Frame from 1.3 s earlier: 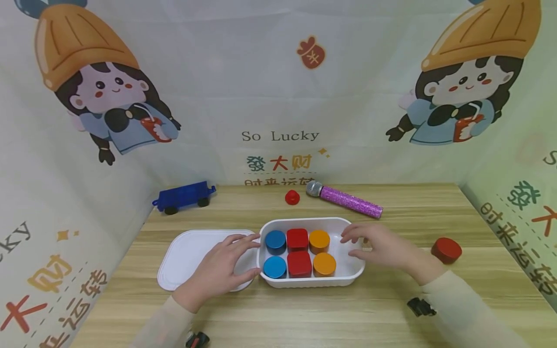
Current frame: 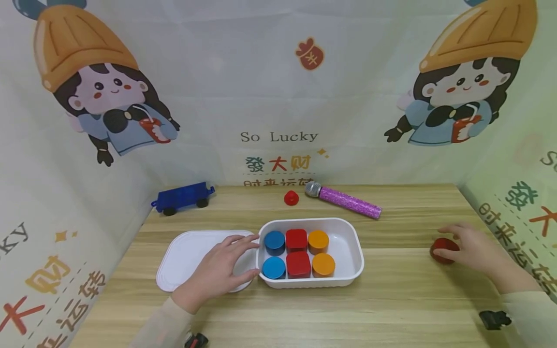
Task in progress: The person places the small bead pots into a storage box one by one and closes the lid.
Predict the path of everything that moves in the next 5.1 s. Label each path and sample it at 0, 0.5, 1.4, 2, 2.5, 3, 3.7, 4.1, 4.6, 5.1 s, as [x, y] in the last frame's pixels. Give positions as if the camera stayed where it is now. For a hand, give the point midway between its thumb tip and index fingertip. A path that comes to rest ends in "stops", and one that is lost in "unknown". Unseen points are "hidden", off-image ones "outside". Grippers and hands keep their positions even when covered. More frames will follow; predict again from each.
red round bead pot: [444, 250] [445, 250] [398, 241] [363, 235] [346, 242] [342, 250] stops
left hand: [256, 251] [255, 252] [255, 252] [255, 251] [255, 252] [255, 251] [255, 252] [255, 252] [211, 238] [171, 242]
right hand: [417, 237] [426, 242] [381, 237] [349, 231] [333, 238] [329, 244] [329, 248] [342, 243] stops

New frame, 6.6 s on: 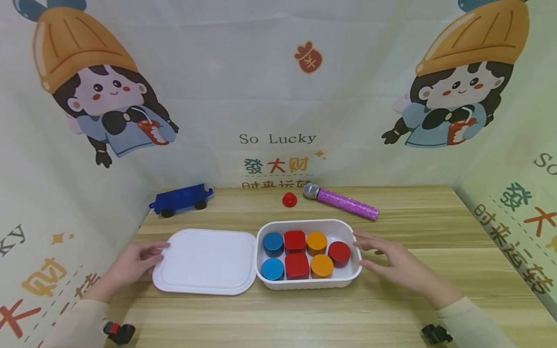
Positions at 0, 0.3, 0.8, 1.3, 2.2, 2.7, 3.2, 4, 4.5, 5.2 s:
white storage box lid: [205, 261] [206, 258] [195, 242] [214, 227] [287, 240] [294, 244] [302, 239] [307, 227] [308, 241] [308, 250]
left hand: [169, 245] [169, 240] [154, 229] [168, 219] [233, 227] [237, 229] [239, 227] [245, 232] [249, 229] [252, 239]
right hand: [343, 247] [343, 247] [343, 247] [343, 247] [343, 247] [340, 237] [347, 232] [352, 226] [347, 230] [343, 237]

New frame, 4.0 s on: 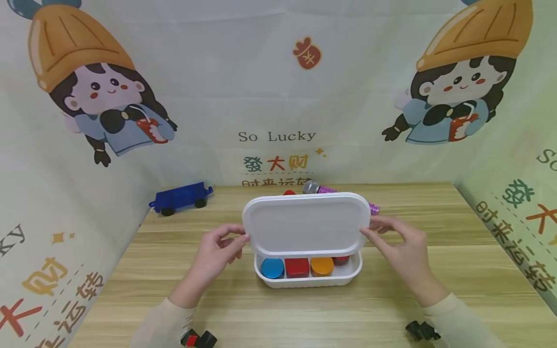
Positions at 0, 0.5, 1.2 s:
white storage box lid: [306, 225] [307, 239] [307, 248]
right hand: [352, 224] [347, 228] [343, 235]

